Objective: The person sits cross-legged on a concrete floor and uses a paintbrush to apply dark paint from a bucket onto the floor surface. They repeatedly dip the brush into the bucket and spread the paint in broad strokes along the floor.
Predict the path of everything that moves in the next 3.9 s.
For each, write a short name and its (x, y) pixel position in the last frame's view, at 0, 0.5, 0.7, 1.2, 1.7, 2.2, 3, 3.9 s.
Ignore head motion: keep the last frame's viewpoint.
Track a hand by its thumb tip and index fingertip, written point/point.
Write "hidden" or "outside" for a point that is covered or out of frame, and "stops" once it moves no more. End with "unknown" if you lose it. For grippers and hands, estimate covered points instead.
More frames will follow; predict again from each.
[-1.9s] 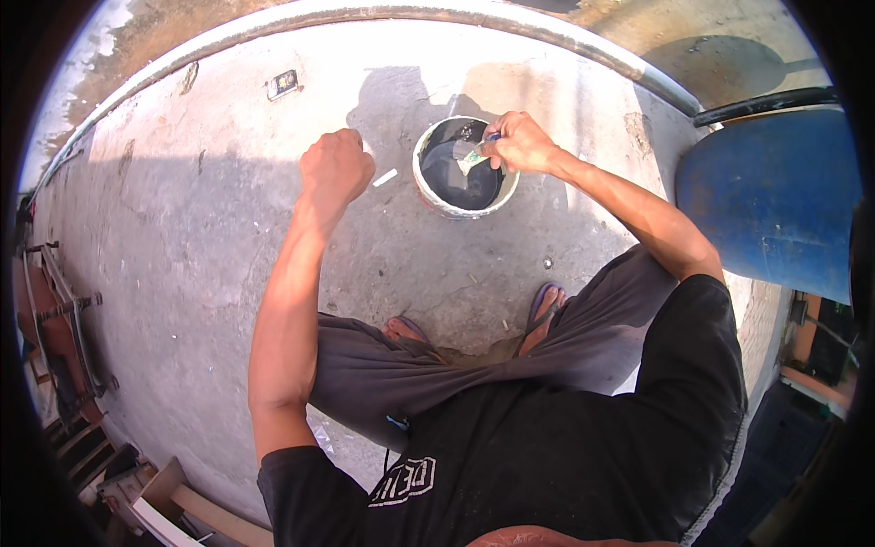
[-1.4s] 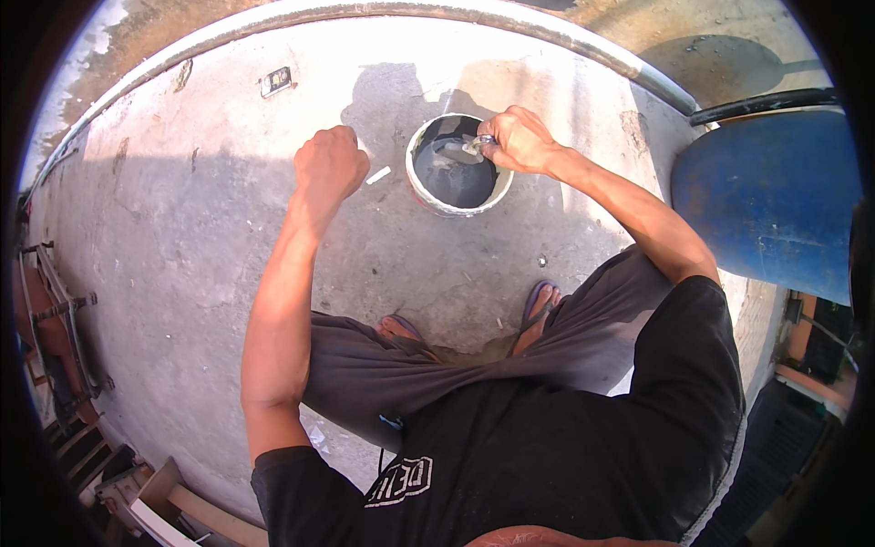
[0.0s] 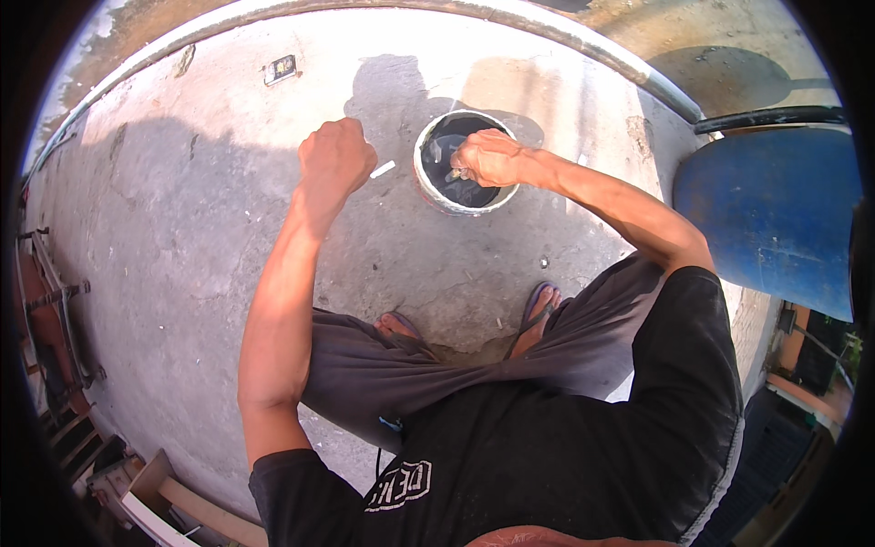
paintbrush with green and blue handle: (455, 174) (460, 159) (458, 145) (485, 168) (460, 146) (468, 181) (452, 153) (457, 168)
right hand: (473, 167)/(476, 167) (497, 154)/(492, 151) (487, 144)/(482, 143) (502, 165)/(507, 162) (484, 150)/(485, 147) (485, 173)/(486, 171) (466, 150)/(466, 149) (475, 164)/(462, 157)

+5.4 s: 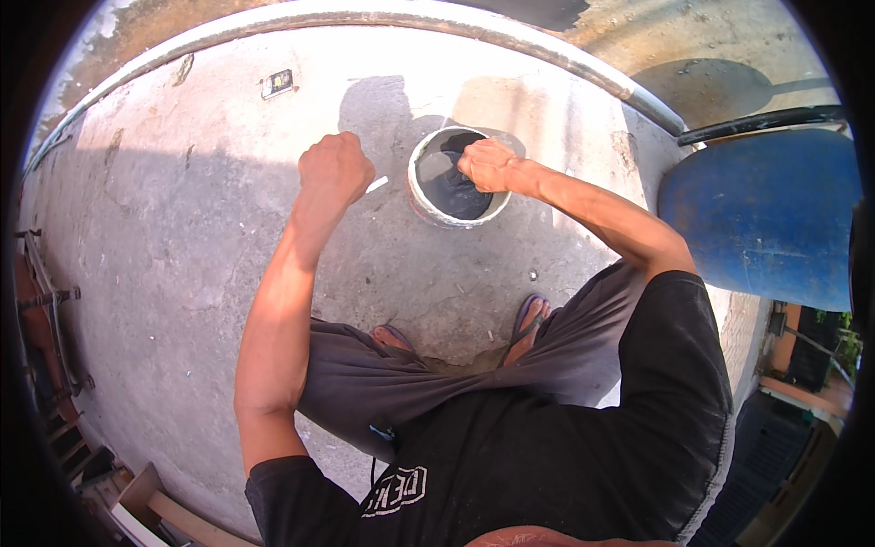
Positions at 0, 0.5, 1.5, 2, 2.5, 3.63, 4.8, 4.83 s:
paintbrush with green and blue handle: (461, 175) (438, 176) (473, 158) (471, 143) (474, 172) (443, 185) (482, 148) (482, 150)
left hand: (352, 158)/(348, 159) (350, 162)/(347, 164) (359, 151)/(354, 152) (384, 128)/(386, 132) (372, 126)/(369, 131) (268, 83)/(269, 80) (392, 129)/(389, 138) (388, 143)/(387, 151)
right hand: (478, 175)/(476, 171) (460, 178)/(458, 173) (497, 155)/(492, 150) (495, 142)/(499, 140) (484, 163)/(490, 168) (442, 176)/(455, 178) (499, 156)/(502, 151) (500, 154)/(502, 151)

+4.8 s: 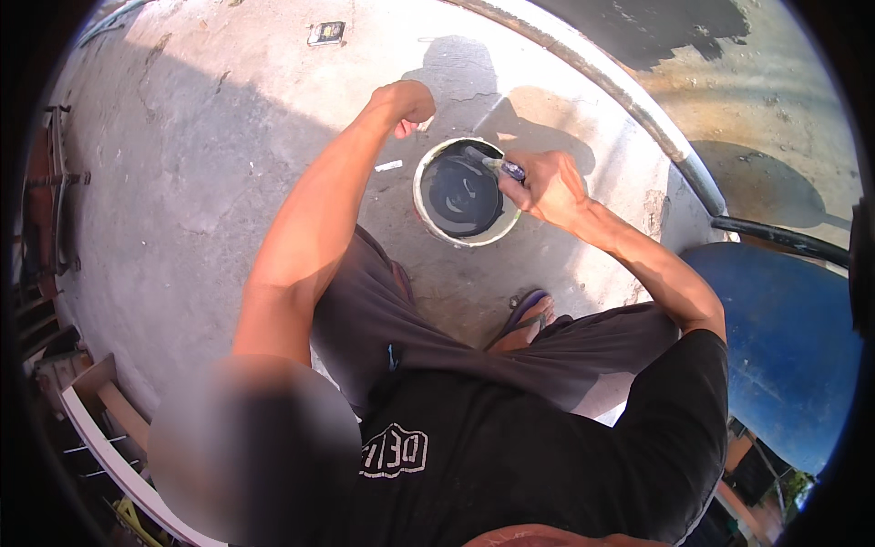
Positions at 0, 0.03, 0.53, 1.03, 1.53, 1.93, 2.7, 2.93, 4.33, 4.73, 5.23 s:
paintbrush with green and blue handle: (491, 163) (490, 165) (473, 168) (491, 161) (482, 166) (508, 153) (526, 129) (532, 113) (556, 114) (519, 106) (517, 117)
white paint bucket: (468, 191) (468, 191) (468, 191) (460, 183) (490, 191) (501, 184) (533, 143) (524, 138) (507, 130) stops
left hand: (413, 112)/(410, 119) (406, 124)/(405, 131) (397, 169)/(403, 167) (397, 151)/(386, 166) (448, 145)/(453, 154) (477, 128)/(486, 139) (525, 96)/(528, 102) (511, 92)/(514, 96) (457, 51)/(449, 47) (388, 34)/(380, 27) (394, 12)/(375, 11)
right hand: (506, 178)/(512, 172) (506, 176)/(512, 172) (490, 169)/(489, 169) (505, 162)/(507, 165) (499, 170)/(499, 170) (523, 162)/(526, 161) (539, 143)/(542, 139) (539, 131)/(547, 133) (569, 118)/(574, 120) (532, 110)/(530, 110) (522, 126)/(531, 131)

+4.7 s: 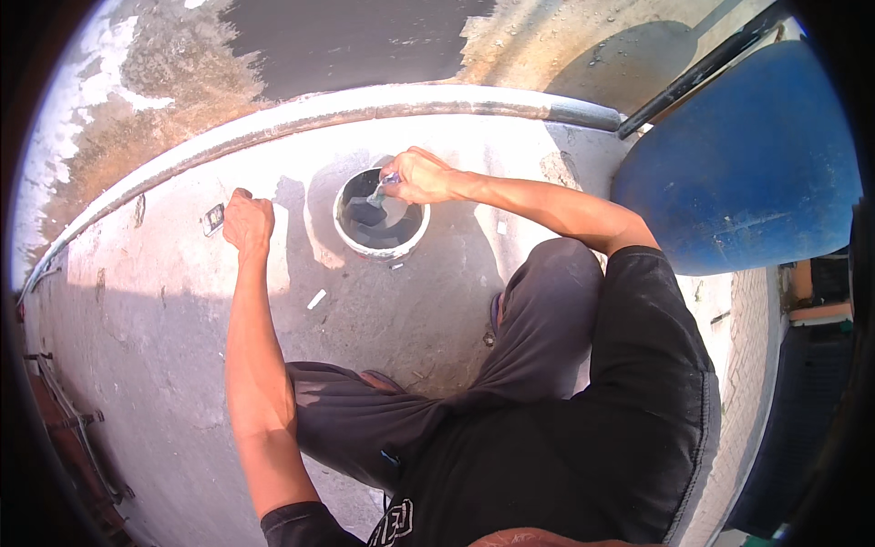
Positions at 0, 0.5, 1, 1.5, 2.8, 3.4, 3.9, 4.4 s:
paintbrush with green and blue handle: (377, 194) (384, 203) (390, 212) (396, 221) (391, 184) (402, 202) (583, 126) (619, 125)
left hand: (254, 203)/(247, 199) (239, 191)/(228, 197) (318, 117)/(310, 124) (296, 157)/(287, 160) (274, 165)/(264, 164) (252, 161)/(240, 163) (170, 203)/(166, 207) (196, 284)/(190, 290)
right hand: (389, 191)/(390, 191) (389, 210)/(399, 208) (387, 203)/(388, 197) (403, 211)/(407, 214) (417, 196)/(414, 188) (408, 190)/(412, 197) (592, 140)/(588, 136) (615, 133)/(620, 133)

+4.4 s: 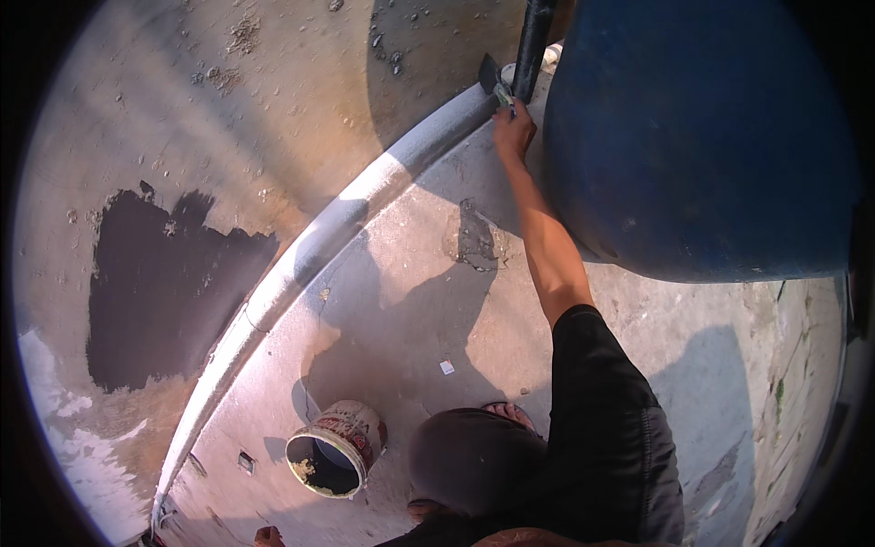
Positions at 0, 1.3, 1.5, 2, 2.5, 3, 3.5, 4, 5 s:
paintbrush with green and blue handle: (502, 93) (505, 92) (459, 104) (381, 185) (475, 111) (334, 235) (438, 135) (292, 276) (280, 271)
right hand: (505, 110)/(511, 100) (501, 108)/(508, 100) (454, 120)/(461, 114) (417, 187)/(413, 171) (473, 131)/(479, 122) (363, 231)/(358, 222) (436, 159)/(441, 152) (310, 287)/(310, 282) (296, 296)/(295, 281)

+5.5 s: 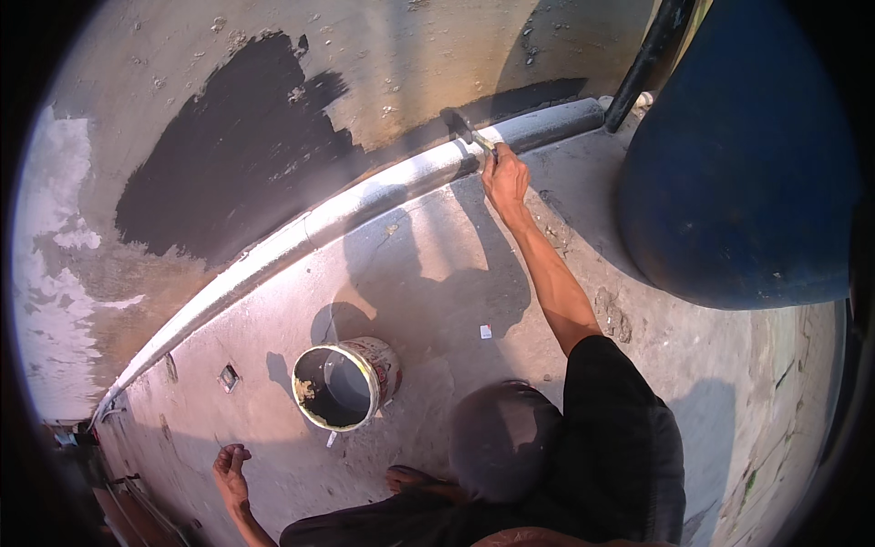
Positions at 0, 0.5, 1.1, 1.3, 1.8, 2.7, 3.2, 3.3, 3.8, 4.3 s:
paintbrush with green and blue handle: (476, 137) (356, 194) (318, 370) (332, 368) (315, 373) (314, 367) (341, 394) (345, 400) (311, 369) (335, 388)
left hand: (237, 449)/(241, 450) (238, 446)/(241, 446) (255, 407)/(258, 414) (258, 407)/(258, 411) (266, 406)/(265, 407) stops
right hand: (486, 156)/(488, 151) (365, 217)/(368, 212) (321, 359)/(327, 346) (336, 363)/(340, 352) (333, 369)/(337, 364) (339, 363)/(332, 359) (355, 393)/(359, 380) (355, 396)/(360, 383) (338, 370)/(331, 364) (341, 386)/(349, 373)

